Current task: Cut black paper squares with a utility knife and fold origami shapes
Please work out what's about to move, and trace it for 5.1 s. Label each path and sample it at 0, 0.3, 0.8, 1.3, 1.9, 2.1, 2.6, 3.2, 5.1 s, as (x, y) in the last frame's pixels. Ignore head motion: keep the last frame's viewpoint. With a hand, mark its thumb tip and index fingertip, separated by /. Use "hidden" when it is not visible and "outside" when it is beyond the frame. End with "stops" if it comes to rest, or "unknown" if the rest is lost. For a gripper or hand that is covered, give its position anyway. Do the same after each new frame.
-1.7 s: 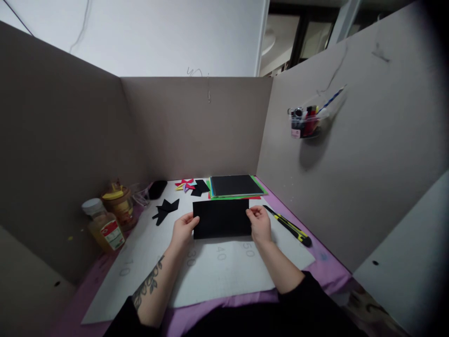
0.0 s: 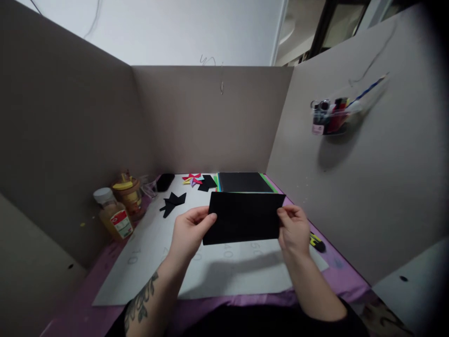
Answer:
black paper sheet: (245, 217) (250, 219) (248, 217) (231, 214) (227, 212) (228, 212) (228, 211) (228, 212) (223, 225)
left hand: (216, 216)/(216, 210) (220, 218)/(220, 212) (215, 215)/(214, 208) (199, 206)/(197, 202) stops
right hand: (278, 209)/(284, 210) (286, 209)/(294, 211) (283, 208)/(292, 210) (269, 204)/(274, 207) (264, 204)/(269, 205) (264, 204)/(268, 205) (264, 204)/(269, 205) (264, 203)/(269, 205) (189, 251)/(197, 231)

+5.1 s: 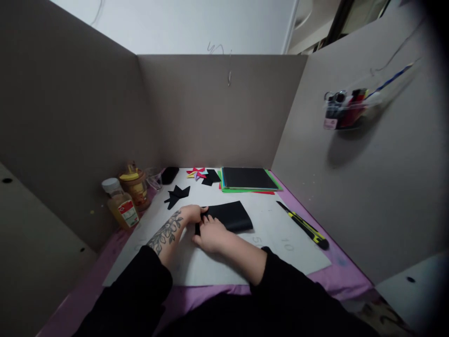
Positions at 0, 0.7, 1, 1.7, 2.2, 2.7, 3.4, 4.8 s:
black paper sheet: (226, 217) (222, 220) (224, 220) (219, 217) (208, 211) stops
right hand: (192, 240)/(200, 222) (222, 256)/(228, 229) (182, 272)/(189, 235) (247, 238)/(250, 218) (197, 248)/(202, 227) (205, 239)/(211, 225) (216, 206)/(216, 198) (218, 202)/(218, 194)

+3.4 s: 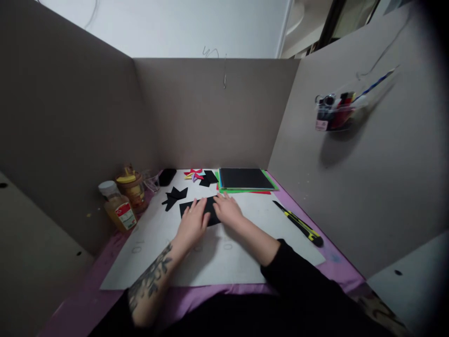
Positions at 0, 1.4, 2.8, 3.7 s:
left hand: (205, 215)/(206, 202) (206, 213)/(201, 203) (194, 211)/(190, 202) (208, 217)/(201, 206)
right hand: (213, 207)/(213, 199) (216, 204)/(216, 196) (198, 211)/(198, 202) (223, 204)/(224, 197)

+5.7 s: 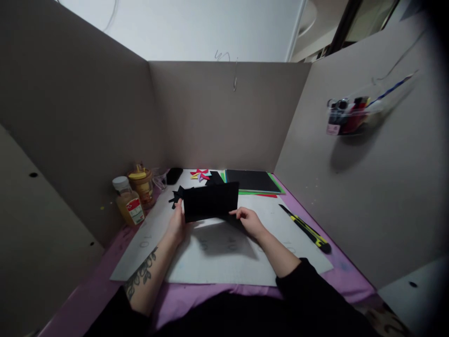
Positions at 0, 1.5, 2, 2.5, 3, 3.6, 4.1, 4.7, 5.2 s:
black paper sheet: (210, 201) (210, 220) (211, 215) (214, 205) (213, 205) (208, 203) stops
yellow and black utility knife: (308, 230) (303, 224) (262, 208) (253, 212) (255, 214) (250, 211) (249, 210) (252, 214) (253, 214)
left hand: (182, 203)/(187, 200) (187, 215)/(176, 195) (189, 208)/(191, 205) (202, 221)/(205, 210) (220, 217)/(223, 208) (213, 214)/(217, 209) unknown
right hand: (239, 218)/(238, 219) (304, 227)/(306, 227) (267, 213)/(261, 204) (256, 214)/(249, 208) (258, 214)/(249, 209) (253, 212)/(244, 207) (253, 213)/(244, 208) (256, 216)/(247, 211) (257, 217)/(248, 212)

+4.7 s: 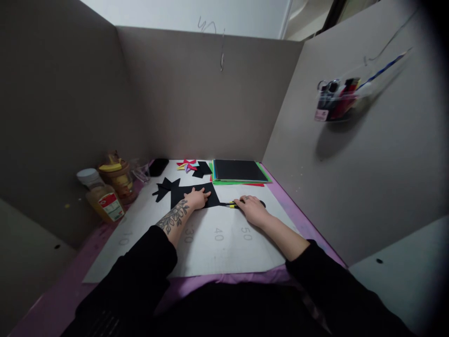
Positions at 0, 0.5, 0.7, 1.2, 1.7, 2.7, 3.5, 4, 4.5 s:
left hand: (208, 200)/(211, 192) (208, 199)/(210, 193) (205, 201)/(207, 196) (201, 202)/(203, 194) (198, 200)/(200, 193) (206, 204)/(206, 197) (198, 202)/(203, 192) stops

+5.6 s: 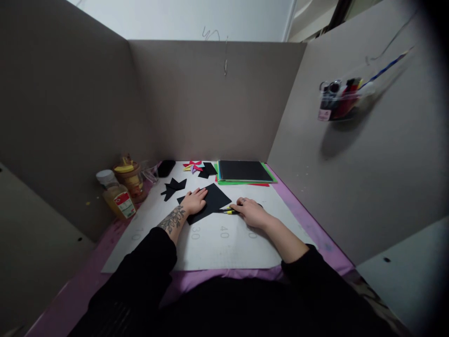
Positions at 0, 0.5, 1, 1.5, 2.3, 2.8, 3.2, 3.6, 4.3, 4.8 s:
black paper sheet: (204, 203) (204, 203) (204, 204) (204, 201) (205, 203) (206, 202) (211, 200) (207, 182) (208, 188) (179, 178)
yellow and black utility knife: (237, 211) (227, 214) (211, 221) (258, 201) (280, 200) stops
right hand: (241, 213)/(230, 207) (230, 217)/(220, 211) (217, 227)/(205, 219) (263, 207)/(252, 200) (217, 203)/(227, 188) (223, 202)/(224, 193) (234, 190)/(235, 189) (219, 195)/(222, 197) (222, 192)/(219, 191) (213, 176)/(213, 172)

